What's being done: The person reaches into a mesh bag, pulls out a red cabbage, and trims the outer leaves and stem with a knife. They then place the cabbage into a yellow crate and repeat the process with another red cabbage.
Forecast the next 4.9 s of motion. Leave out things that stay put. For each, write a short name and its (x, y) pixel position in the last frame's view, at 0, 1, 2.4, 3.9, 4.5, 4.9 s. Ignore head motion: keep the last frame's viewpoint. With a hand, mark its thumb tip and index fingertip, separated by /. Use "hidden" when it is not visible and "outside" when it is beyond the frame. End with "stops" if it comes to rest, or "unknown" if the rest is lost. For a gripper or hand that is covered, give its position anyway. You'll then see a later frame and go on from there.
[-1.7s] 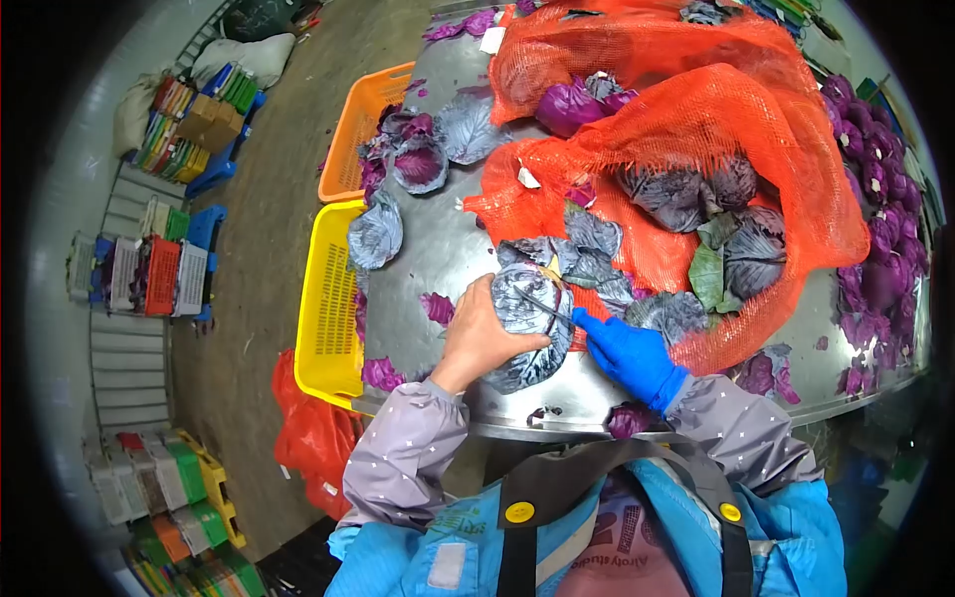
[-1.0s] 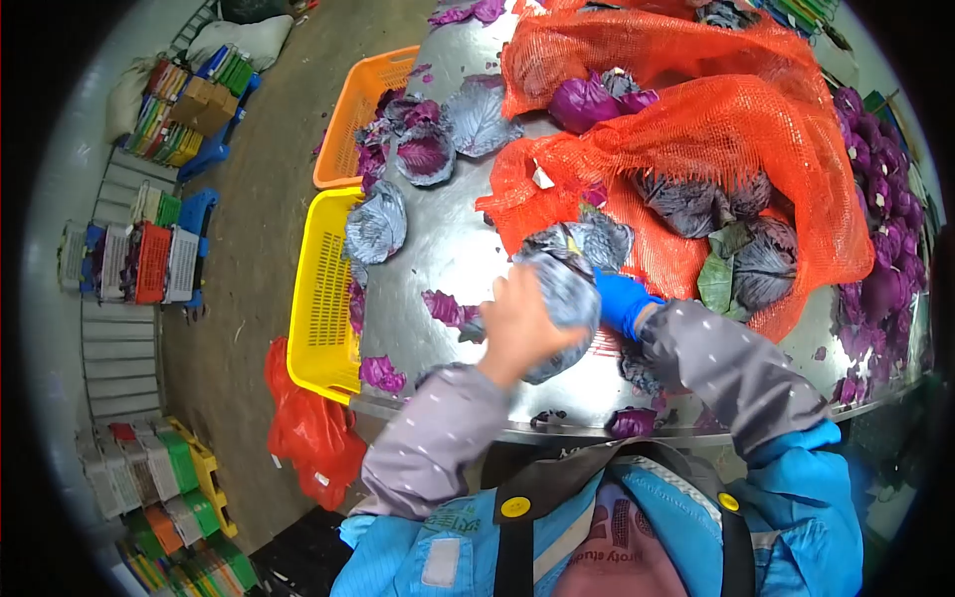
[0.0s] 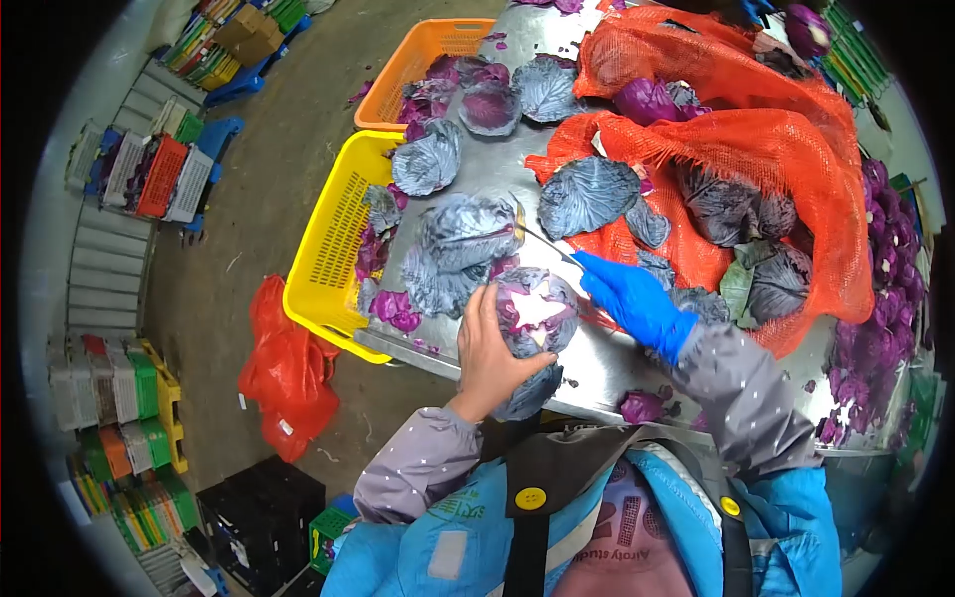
red cabbage: (531, 313) (531, 298) (554, 284) (555, 279) (525, 288) (547, 286)
knife with curved blade: (564, 255) hidden (598, 243) (571, 213) (588, 249) (599, 227)
left hand: (546, 356)/(491, 284) (511, 320)/(507, 268) (571, 325)/(538, 261) (581, 292)/(531, 233) (547, 306)/(482, 256) (571, 300)/(521, 234)
right hand: (583, 295)/(574, 264) (576, 260)/(582, 226) (606, 263)/(608, 251) (587, 237)/(574, 203) (580, 288)/(579, 285) (619, 260)/(611, 219)

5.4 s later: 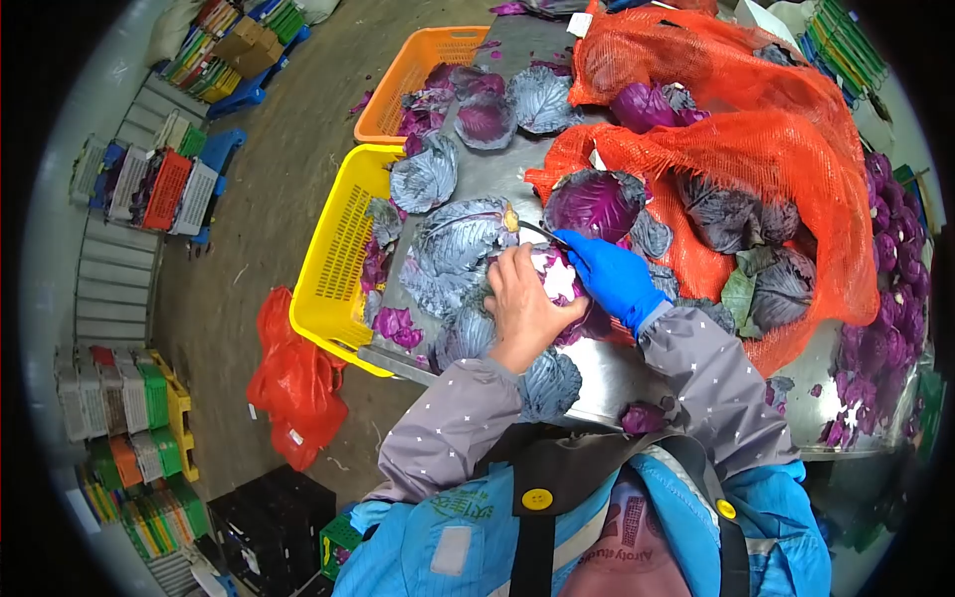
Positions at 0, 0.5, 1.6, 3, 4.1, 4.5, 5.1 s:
red cabbage: (545, 291) (554, 298) (578, 307) (564, 279) (573, 305) (572, 304) (564, 322)
knife with curved blade: (551, 239) (588, 226) (618, 226) (574, 235) (624, 322) (635, 277) (596, 244)
left hand: (577, 299)/(524, 244) (572, 317)/(539, 251) (595, 333)/(568, 266) (599, 292)/(552, 237) (583, 328)/(540, 265) (588, 325)/(557, 259) (569, 361)/(541, 297)
right hand: (573, 260)/(562, 232) (587, 250)/(590, 230) (616, 241)/(612, 213) (595, 265)/(584, 227) (642, 338)/(646, 326) (658, 283)/(659, 285) (579, 271)/(585, 251)

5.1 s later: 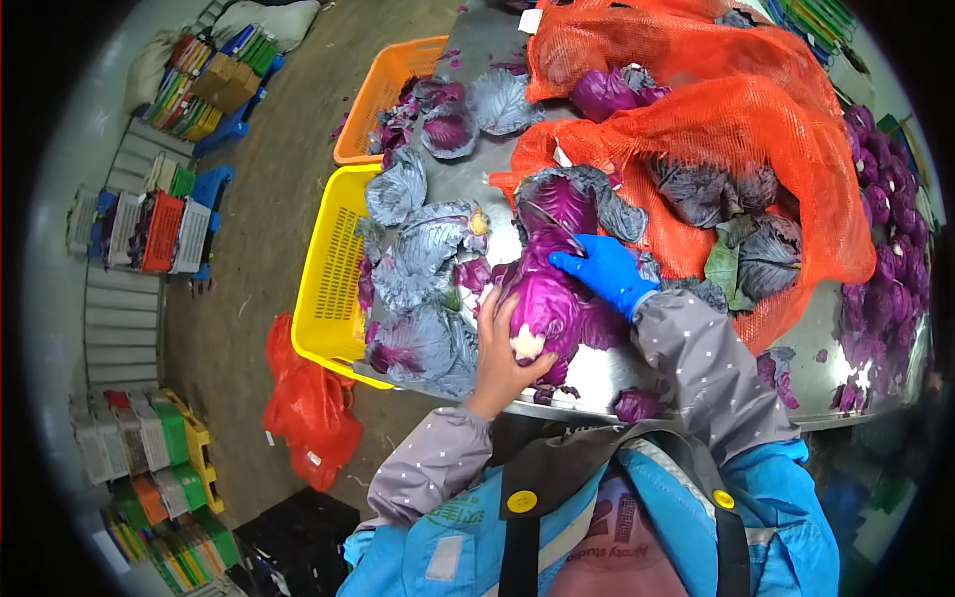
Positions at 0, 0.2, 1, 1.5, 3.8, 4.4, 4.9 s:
red cabbage: (540, 316) (536, 347) (509, 357) (511, 362) (544, 358) (840, 386) (922, 365)
knife with curved blade: (566, 236) (549, 257) (565, 236) (507, 284) (633, 279) (802, 434) (773, 287)
left hand: (551, 355)/(513, 295) (543, 381)/(508, 329) (545, 383)/(503, 326) (549, 376)/(499, 315) (551, 376)/(553, 319) (492, 318)/(496, 278) (759, 240)/(768, 218)
right hand: (550, 265)/(557, 244) (542, 287)/(540, 260) (564, 271)/(573, 249) (503, 303)/(510, 285) (615, 330)/(602, 290) (838, 423)/(825, 397) (767, 286)/(744, 286)

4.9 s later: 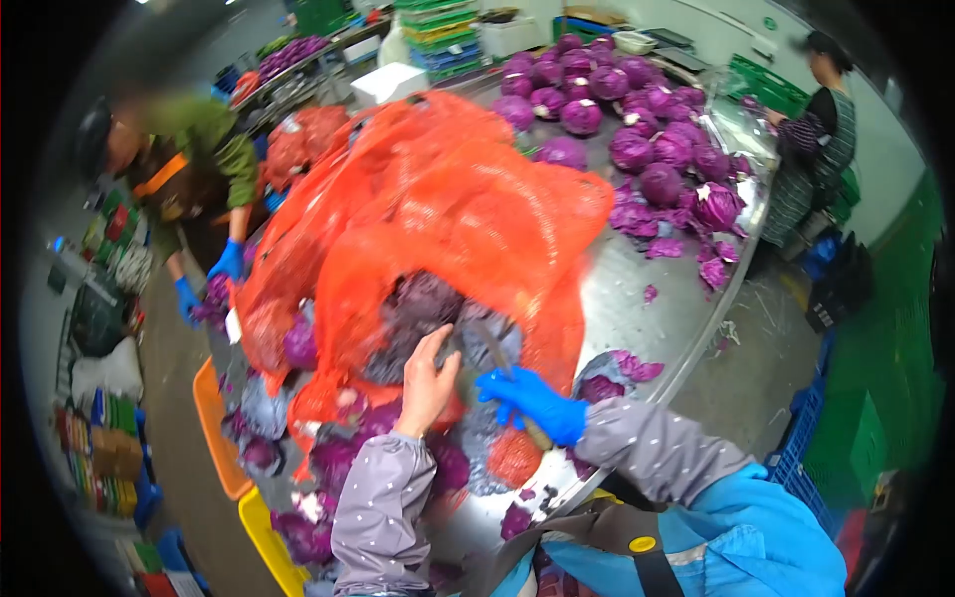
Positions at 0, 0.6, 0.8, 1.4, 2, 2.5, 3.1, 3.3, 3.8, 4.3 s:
red cabbage: (486, 343) (517, 346) (498, 375) (394, 543) (383, 539) (383, 559) (383, 562) (380, 559) (388, 567) (373, 571)
knife with curved blade: (503, 366) (559, 335) (547, 346) (415, 517) (396, 514) (408, 515) (395, 538) (389, 533) (406, 510) hidden
left hand: (453, 355)/(445, 328) (504, 308)/(493, 299) (490, 371)/(446, 343) (420, 564)/(345, 545) (401, 557)/(347, 542) (399, 565)/(340, 548) (383, 567)/(338, 553) (385, 564)/(339, 554) (403, 564)/(342, 559) (406, 583)/(349, 578)
right hand: (490, 379)/(483, 391) (539, 339)/(542, 325) (534, 376)/(530, 356) (422, 543)/(438, 537) (399, 539)/(406, 527) (425, 547)/(435, 540) (420, 540)/(410, 530) (408, 531)/(399, 524) (421, 514)/(420, 502) (300, 528)/(295, 526)

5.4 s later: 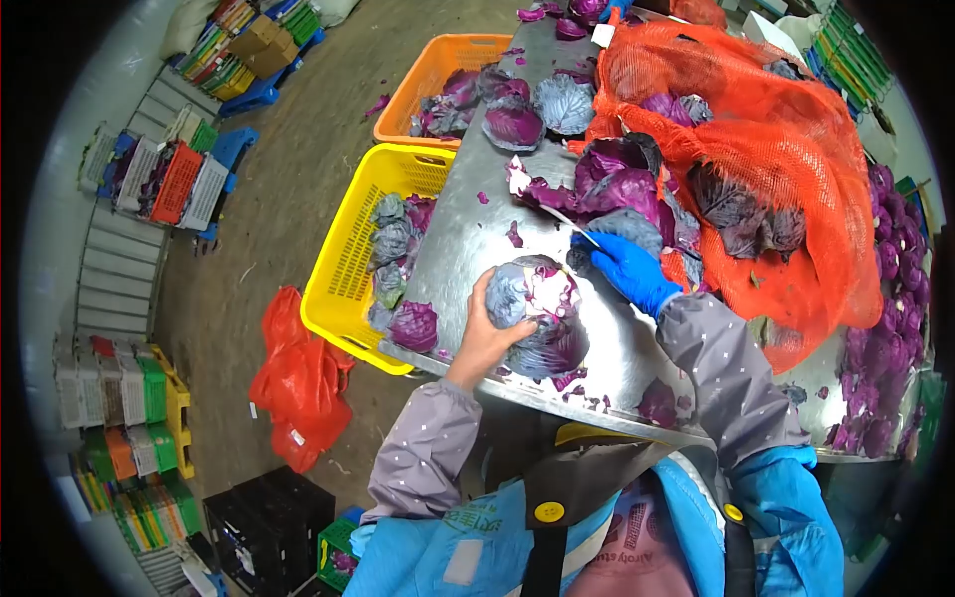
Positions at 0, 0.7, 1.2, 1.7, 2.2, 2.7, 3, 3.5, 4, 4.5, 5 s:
red cabbage: (531, 300) (550, 318) (562, 311) (549, 314) (554, 303) (548, 304) (552, 308) (575, 307) (581, 306) (571, 304) (584, 296)
knife with curved blade: (579, 231) (570, 289) (579, 239) (626, 290) (562, 262) (583, 270) (620, 322) (598, 286) (615, 257) (592, 268) (584, 230)
left hand: (532, 326)/(489, 269) (571, 329)/(524, 273) (573, 329)/(537, 264) (560, 343)/(512, 284) (579, 321)/(526, 260) (545, 337)/(505, 267) (570, 326)/(515, 271) (602, 336)/(559, 271) (579, 337)/(568, 263) (588, 334)/(533, 269) (597, 328)/(551, 265)
right hand: (590, 255)/(581, 236) (597, 324)/(583, 289) (589, 262)/(587, 242) (623, 317)/(628, 312) (588, 286)/(572, 257) (592, 283)/(598, 272) (611, 349)/(614, 356) (616, 319)/(609, 280) (615, 284)/(620, 281) (612, 294)/(598, 260) (597, 253)/(591, 232)

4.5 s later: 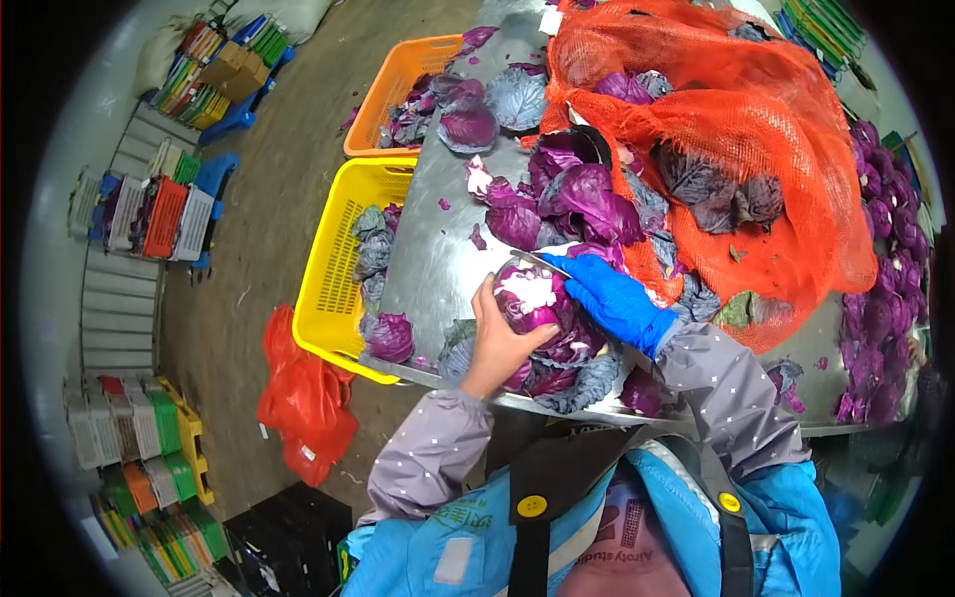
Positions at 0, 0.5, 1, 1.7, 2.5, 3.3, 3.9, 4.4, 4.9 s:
red cabbage: (533, 301) (544, 292) (552, 300) (557, 303) (552, 314) (562, 322) (577, 320) (568, 325) (559, 330)
knife with curved blade: (548, 264) (541, 226) (609, 255) (565, 263) (587, 251) (561, 298) (593, 250) (594, 277) (602, 259)
left hand: (553, 330)/(491, 271) (563, 323)/(508, 266) (542, 327)/(516, 255) (584, 327)/(544, 262) (561, 356)/(511, 287) (591, 345)/(539, 281) (596, 350)/(552, 283) unknown
right hand: (571, 288)/(553, 255) (556, 247)/(549, 227) (617, 279)/(621, 272) (599, 309)/(579, 267) (585, 279)/(591, 274) (599, 328)/(569, 292) (601, 265)/(599, 248) (591, 313)/(592, 278) (608, 283)/(607, 270)

